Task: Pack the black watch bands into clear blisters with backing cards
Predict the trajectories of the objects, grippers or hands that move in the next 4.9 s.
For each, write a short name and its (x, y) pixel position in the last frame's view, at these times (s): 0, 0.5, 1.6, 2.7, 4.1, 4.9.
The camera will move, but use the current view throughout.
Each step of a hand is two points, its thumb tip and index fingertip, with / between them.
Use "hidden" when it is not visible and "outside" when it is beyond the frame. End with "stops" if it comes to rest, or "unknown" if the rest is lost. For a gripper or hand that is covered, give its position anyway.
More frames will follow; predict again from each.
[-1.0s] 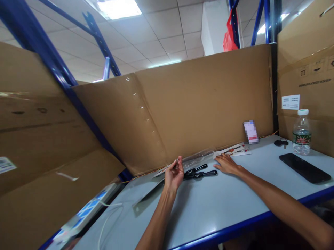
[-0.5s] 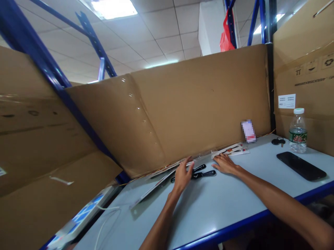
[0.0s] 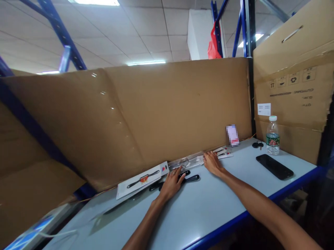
clear plastic blister: (186, 162) (186, 162) (200, 157) (185, 155) (149, 173) (161, 178)
black watch band: (184, 181) (184, 181) (184, 181) (184, 181) (180, 186) (168, 170)
left hand: (184, 175)/(183, 167) (192, 179)/(192, 171) (185, 173)/(187, 174) (174, 168)/(169, 162) (163, 166)/(161, 166) (173, 166)/(176, 163)
right hand: (204, 159)/(204, 158) (210, 159)/(212, 154) (216, 153)/(216, 153) (211, 143)/(211, 147) (196, 184)/(196, 182) (190, 175)/(185, 171)

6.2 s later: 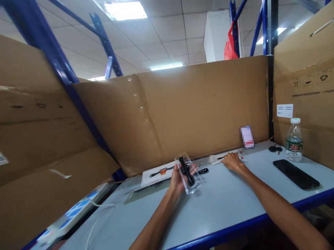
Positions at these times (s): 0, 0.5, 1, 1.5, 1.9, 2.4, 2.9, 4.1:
clear plastic blister: (188, 173) (184, 171) (168, 170) (170, 170) (170, 171) (174, 166) hidden hidden
black watch band: (187, 171) (183, 170) (168, 170) (170, 169) (169, 171) (173, 167) hidden hidden
yellow and white backing card: (225, 158) (230, 158) (209, 169) (206, 178) (206, 179) (197, 181) (184, 175) (189, 161)
left hand: (179, 161)/(186, 160) (173, 163)/(182, 159) (154, 171)/(166, 161) (155, 170)/(167, 160) (154, 171)/(168, 160) (166, 167)/(177, 158) unknown
right hand: (223, 161)/(225, 161) (229, 163)/(229, 156) (209, 179)/(203, 163) (205, 189)/(201, 172) (205, 190)/(203, 175) (190, 190)/(195, 174) (202, 176)/(206, 177) (202, 165)/(205, 168)

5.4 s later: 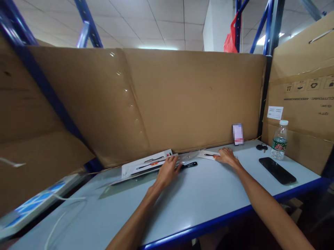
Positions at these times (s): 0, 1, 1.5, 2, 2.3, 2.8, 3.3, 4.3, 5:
clear plastic blister: (188, 156) (180, 164) (154, 159) (164, 160) (179, 164) (181, 168) (177, 168) (148, 161) (149, 160)
black watch band: (185, 166) (185, 166) (183, 169) (198, 157) (189, 152) (179, 161) (175, 166) (149, 160) (151, 160)
yellow and white backing card: (215, 156) (219, 158) (219, 158) (219, 158) (219, 158) (219, 158) (219, 156) (193, 173) (184, 179)
left hand: (181, 162)/(181, 157) (171, 149)/(178, 147) (141, 150)/(156, 144) (154, 151)/(165, 148) (169, 155)/(177, 153) (175, 155)/(184, 156) (168, 157)/(177, 154) (131, 160)/(150, 150) (138, 160)/(157, 152)
right hand: (216, 157)/(220, 155) (184, 167)/(187, 172) (191, 170)/(190, 168) (204, 159)/(204, 162) (196, 159)/(196, 159) (181, 176)/(182, 166) (207, 154)/(209, 152) (195, 181)/(191, 170) (184, 187)/(185, 177)

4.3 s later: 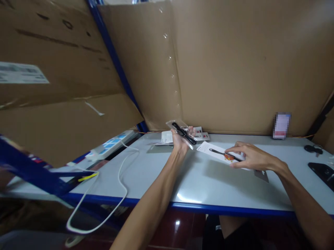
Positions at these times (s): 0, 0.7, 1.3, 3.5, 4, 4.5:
yellow and white backing card: (230, 157) (219, 160) (202, 147) (214, 145) (217, 147) (219, 148)
left hand: (170, 129)/(185, 124) (176, 131)/(191, 127) (175, 132)/(186, 127) (209, 139)/(210, 140) (213, 139)/(214, 143) (217, 141)/(217, 144)
right hand: (229, 165)/(224, 153) (216, 168)/(217, 158) (219, 165)/(207, 156) unknown

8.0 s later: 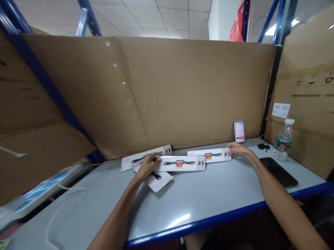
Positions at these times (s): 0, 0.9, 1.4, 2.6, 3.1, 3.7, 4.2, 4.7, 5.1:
blister pack with yellow and white card: (155, 176) (155, 176) (155, 176) (156, 174) (177, 166) (174, 165) (176, 172) stops
yellow and white backing card: (180, 164) (170, 165) (175, 165) (176, 167) (192, 179) (209, 169) (212, 173) stops
yellow and white backing card: hidden (209, 155) (196, 156) (180, 156) (180, 156) (180, 156) (180, 156) (179, 156) (183, 160)
left hand: (161, 159)/(163, 156) (145, 159)/(149, 152) (155, 156)/(153, 152) (140, 158)/(128, 155) (166, 153)/(163, 151) (178, 163)/(179, 162) (174, 162)/(171, 167) (169, 161)/(168, 154) (171, 166)/(172, 165)

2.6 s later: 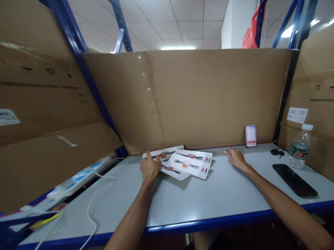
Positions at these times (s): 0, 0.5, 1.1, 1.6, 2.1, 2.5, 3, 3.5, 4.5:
blister pack with yellow and white card: (171, 170) (190, 164) (187, 163) (189, 171) stops
blister pack with yellow and white card: (163, 154) (163, 154) (163, 154) (163, 154) (163, 154) (163, 154) (163, 154) (163, 153) (183, 155)
yellow and white backing card: (188, 166) (203, 179) (219, 171) (221, 175) stops
left hand: (157, 154)/(148, 152) (180, 152)/(177, 150) (190, 162)/(191, 161) (187, 161)/(184, 165) (182, 160)/(181, 153) (184, 165)/(185, 164) (177, 155)/(176, 149) (165, 154)/(163, 150) (190, 162)/(192, 158)
right hand: (225, 152)/(227, 151) (201, 187)/(197, 171) (228, 167)/(231, 167) (231, 163)/(231, 160) (223, 170)/(220, 164) (225, 172)/(224, 167) (226, 171)/(225, 167) (226, 171)/(224, 167) (228, 171)/(227, 166)

